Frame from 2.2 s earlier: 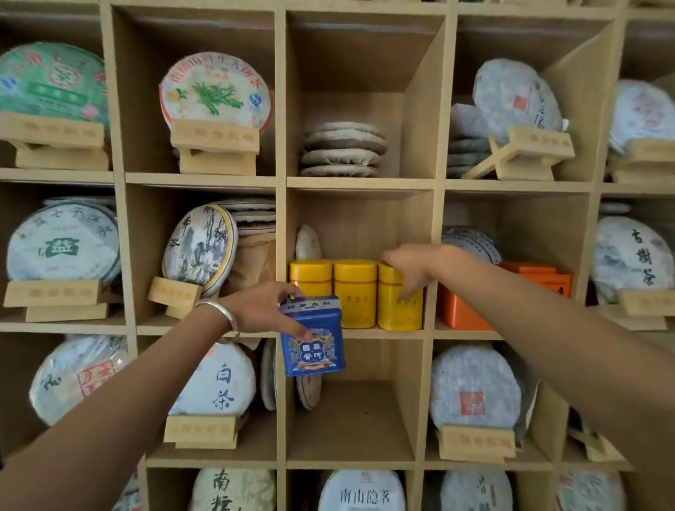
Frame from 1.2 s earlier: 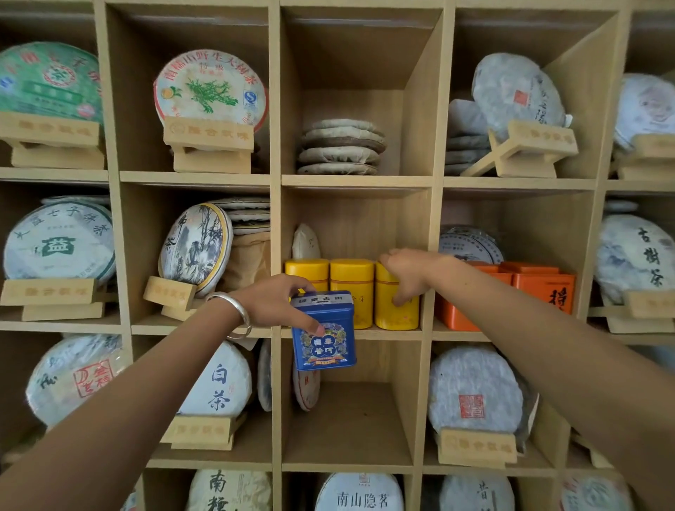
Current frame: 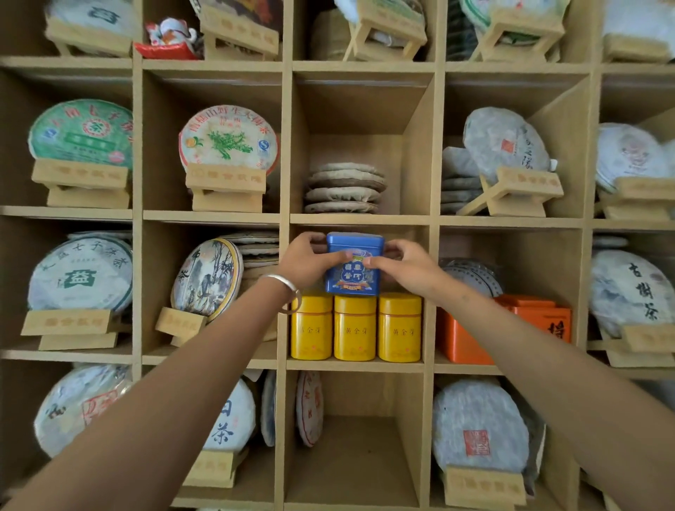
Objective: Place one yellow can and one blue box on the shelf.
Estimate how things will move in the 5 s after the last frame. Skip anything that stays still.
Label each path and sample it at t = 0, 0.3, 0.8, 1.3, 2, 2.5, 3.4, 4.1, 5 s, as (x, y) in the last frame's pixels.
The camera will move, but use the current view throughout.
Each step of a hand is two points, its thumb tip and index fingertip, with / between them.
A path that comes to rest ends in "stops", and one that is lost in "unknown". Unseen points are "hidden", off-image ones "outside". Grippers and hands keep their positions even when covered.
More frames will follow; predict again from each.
left hand: (348, 256)/(328, 240) (344, 262)/(331, 246) (349, 266)/(337, 255) (348, 267)/(321, 241) (399, 312)/(400, 292) (388, 310)/(393, 292) (393, 308)/(396, 284) (485, 409)/(483, 383) (393, 310)/(398, 289)
right hand: (363, 261)/(374, 247) (362, 265)/(367, 253) (363, 269)/(372, 260) (371, 265)/(384, 253) (414, 324)/(420, 297) (409, 319)/(413, 300) (409, 321)/(409, 295) (571, 438)/(573, 397) (415, 315)/(413, 297)

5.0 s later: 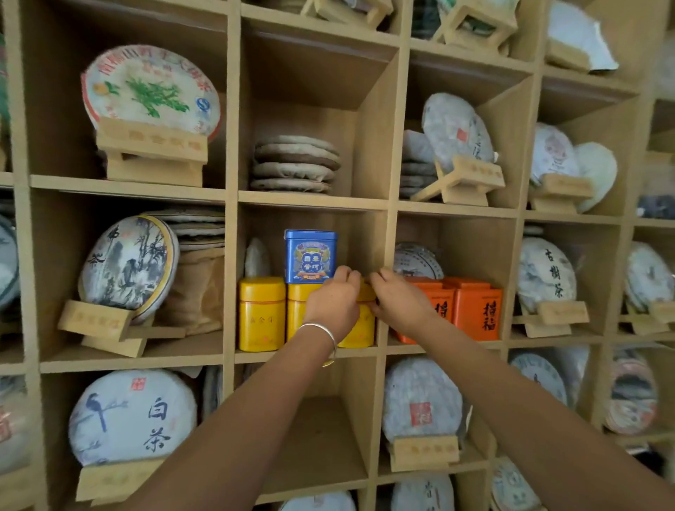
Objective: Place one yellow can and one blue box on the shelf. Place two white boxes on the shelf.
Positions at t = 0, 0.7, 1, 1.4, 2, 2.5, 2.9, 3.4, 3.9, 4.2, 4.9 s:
left hand: (351, 297)/(356, 275) (375, 291)/(372, 273) (482, 344)/(476, 323) outside unknown
right hand: (372, 300)/(370, 282) (379, 305)/(379, 281) (510, 359)/(513, 329) unknown

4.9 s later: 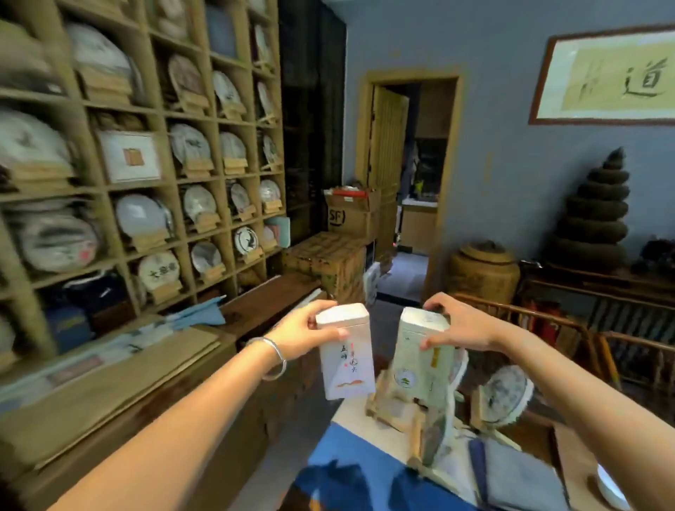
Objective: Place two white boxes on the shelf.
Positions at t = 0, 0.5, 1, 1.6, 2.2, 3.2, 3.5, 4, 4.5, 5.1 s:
pinkish-white tea tin: (346, 352) outside outside hidden hidden hidden hidden hidden hidden hidden
greenish-white tea tin: (421, 355) outside outside outside outside outside outside outside outside outside
left hand: (347, 334)/(341, 306) outside unknown
right hand: (419, 344)/(419, 312) outside outside outside unknown

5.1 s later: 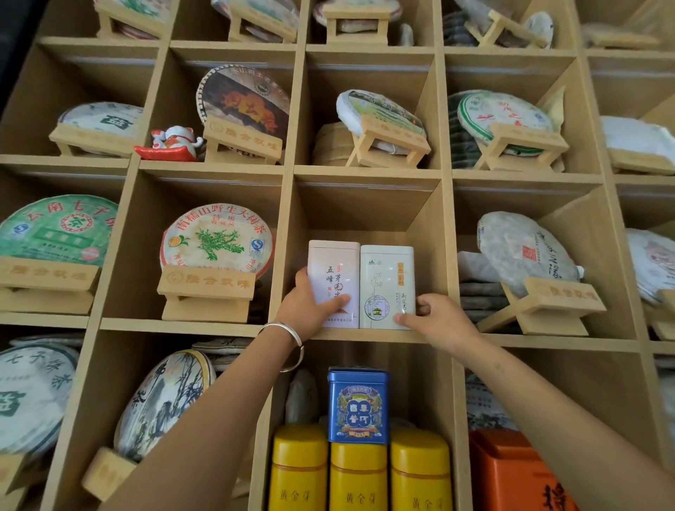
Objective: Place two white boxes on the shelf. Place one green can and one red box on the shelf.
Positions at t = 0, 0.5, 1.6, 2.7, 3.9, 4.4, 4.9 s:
left hand: (345, 296)/(315, 269) (339, 289)/(300, 251) unknown
right hand: (394, 315)/(403, 306) (398, 310)/(416, 283) unknown

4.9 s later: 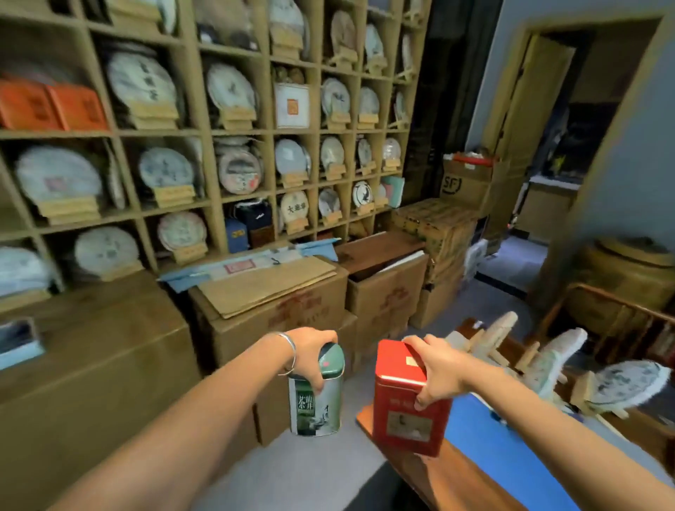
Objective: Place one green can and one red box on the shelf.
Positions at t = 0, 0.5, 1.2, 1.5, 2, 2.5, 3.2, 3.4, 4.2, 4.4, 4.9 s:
green tea can: (316, 393) outside outside outside outside outside outside outside outside outside outside
red tea tin: (411, 398) (152, 300) (1, 225) outside outside outside outside outside outside stops
left hand: (319, 393)/(328, 352) (10, 327)/(28, 274) outside outside outside outside stops
right hand: (411, 407)/(403, 337) (127, 299)/(125, 242) outside outside outside outside stops

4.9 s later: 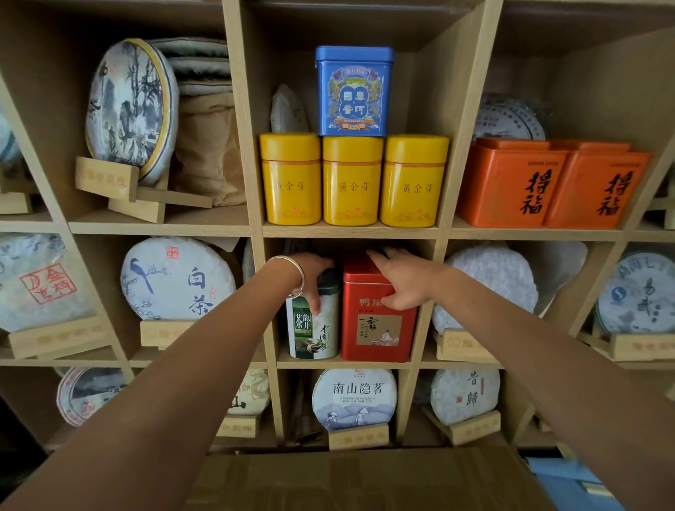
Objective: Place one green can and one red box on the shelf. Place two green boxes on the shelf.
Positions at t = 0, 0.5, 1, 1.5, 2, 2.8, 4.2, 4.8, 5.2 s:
red tea tin: (378, 311) (378, 311) (378, 311) (378, 328) (378, 328) hidden hidden hidden hidden
left hand: (316, 315)/(331, 268) (318, 313)/(332, 267) (317, 314)/(333, 268) (333, 287)/(324, 242) (448, 302)/(448, 260) unknown
right hand: (380, 300)/(369, 244) (380, 300)/(368, 244) (379, 300)/(368, 245) (366, 301)/(375, 234) (487, 331)/(491, 273) unknown

